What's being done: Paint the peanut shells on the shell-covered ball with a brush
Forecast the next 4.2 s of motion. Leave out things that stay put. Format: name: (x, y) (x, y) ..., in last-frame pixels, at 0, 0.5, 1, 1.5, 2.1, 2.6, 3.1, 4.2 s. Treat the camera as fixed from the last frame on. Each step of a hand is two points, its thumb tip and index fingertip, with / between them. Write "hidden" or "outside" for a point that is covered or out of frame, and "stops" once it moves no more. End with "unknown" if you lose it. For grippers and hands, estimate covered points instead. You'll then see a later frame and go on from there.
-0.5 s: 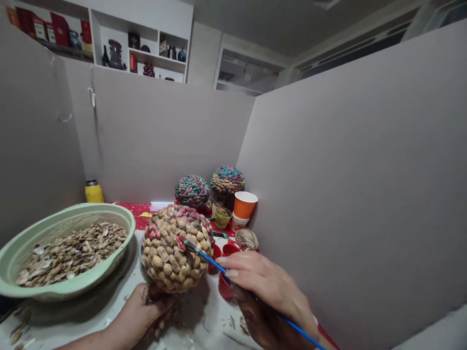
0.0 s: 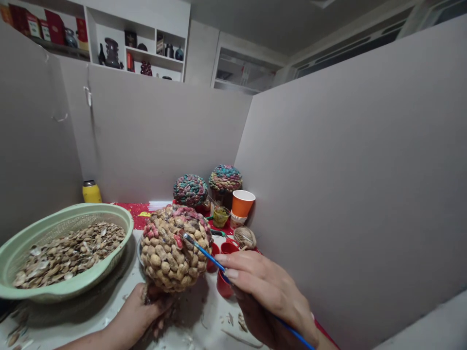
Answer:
blue paintbrush: (247, 290) (246, 291) (274, 277) (273, 288) (265, 295) (254, 295) (254, 292) (230, 297)
right hand: (240, 284)/(225, 280) (239, 286)/(223, 282) (256, 273)/(251, 268) (247, 275)/(238, 275) (246, 284)/(235, 283) (244, 286)/(232, 284) (247, 286)/(232, 280) (235, 296)/(213, 289)

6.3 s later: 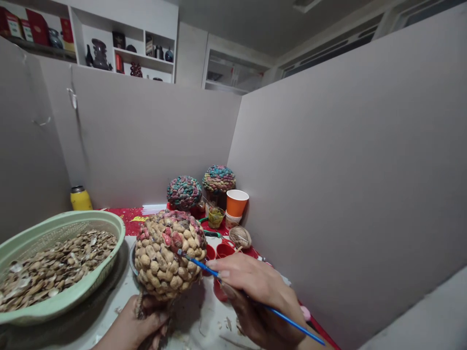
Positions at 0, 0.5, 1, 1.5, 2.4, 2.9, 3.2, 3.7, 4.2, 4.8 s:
blue paintbrush: (248, 296) (258, 300) (268, 296) (267, 303) (268, 312) (268, 308) (274, 304) (267, 300) (304, 287) (246, 241)
right hand: (231, 285)/(219, 283) (238, 286)/(227, 283) (242, 281)/(235, 278) (244, 289)/(234, 285) (241, 293)/(230, 294) (242, 291)/(231, 291) (247, 284)/(237, 283) (242, 281)/(227, 282) (263, 273)/(260, 273) (242, 239)/(241, 246)

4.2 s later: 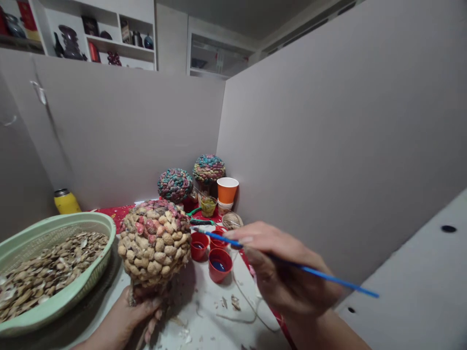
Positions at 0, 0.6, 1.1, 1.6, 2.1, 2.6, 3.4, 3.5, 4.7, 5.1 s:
peanut-shell ball with pink patches: (154, 244) (157, 245) (164, 245) (162, 246) (164, 245) (160, 242) (165, 244) stops
blue paintbrush: (281, 261) (236, 226) (231, 240) (236, 231) (232, 232) (243, 224) (242, 225) (238, 225) hidden (229, 261)
left hand: (163, 295)/(159, 312) (167, 295)/(160, 313) (174, 296)/(166, 315) (174, 297)/(167, 317) (173, 299)/(166, 317) (170, 294)/(165, 312) (174, 296)/(168, 310) (173, 296)/(167, 312) (168, 307)/(165, 316) (172, 297)/(167, 313)
right hand: (245, 253)/(240, 253) (232, 225)/(231, 231) (225, 241)/(222, 244) (232, 230)/(228, 235) (227, 232)/(226, 236) (238, 220)/(241, 225) (243, 222)/(240, 226) (238, 222)/(235, 225) unknown

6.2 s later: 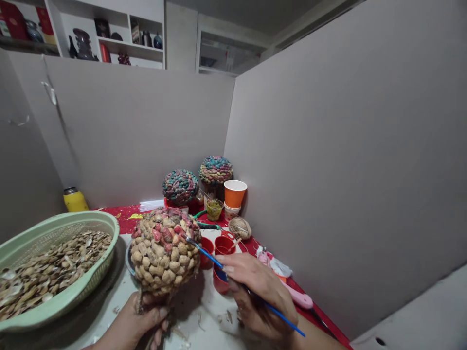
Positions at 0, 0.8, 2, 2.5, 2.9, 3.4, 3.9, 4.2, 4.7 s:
blue paintbrush: (243, 285) (250, 295) (250, 276) (249, 278) (250, 280) (251, 288) (250, 293) (259, 299) (264, 278)
right hand: (236, 279)/(223, 274) (246, 291)/(230, 282) (240, 272)/(230, 264) (243, 278)/(230, 268) (244, 278)/(232, 269) (241, 283)/(230, 274) (245, 290)/(230, 282) (250, 295)/(237, 286) (254, 276)/(246, 267)

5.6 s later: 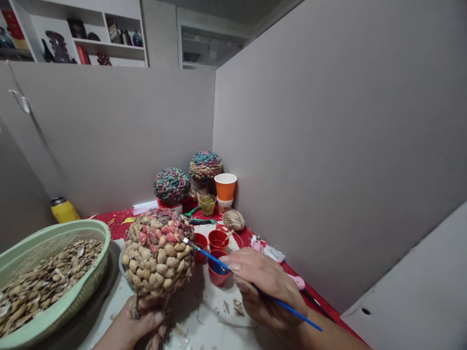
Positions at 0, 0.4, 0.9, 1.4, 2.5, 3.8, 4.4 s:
blue paintbrush: (250, 283) (252, 295) (251, 283) (258, 252) (223, 234) (214, 261) (208, 294)
left hand: (166, 312)/(164, 321) (164, 311)/(163, 318) (163, 308)/(163, 320) (163, 306)/(161, 315) (159, 303)/(161, 322) stops
right hand: (242, 282)/(225, 274) (243, 290)/(226, 280) (241, 280)/(230, 274) (243, 248)/(237, 245) (220, 236)/(219, 240) (213, 262)/(208, 261) (202, 290)/(191, 287)

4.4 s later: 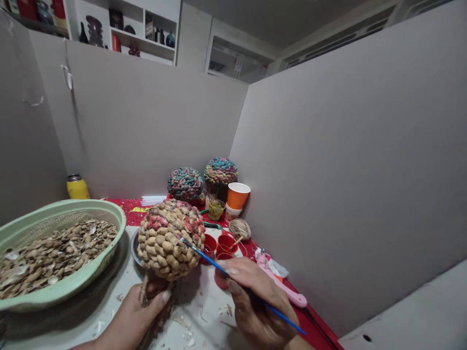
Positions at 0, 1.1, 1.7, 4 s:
peanut-shell ball with pink patches: (171, 240) (170, 239) (167, 237) (155, 229)
blue paintbrush: (241, 285) (231, 283) (232, 291) (234, 298)
left hand: (174, 290)/(165, 307) (173, 292)/(174, 300) (172, 286)/(172, 297) (151, 277)/(158, 259)
right hand: (230, 281)/(228, 275) (227, 283)/(216, 275) (230, 291)/(217, 282) (252, 323)/(250, 318)

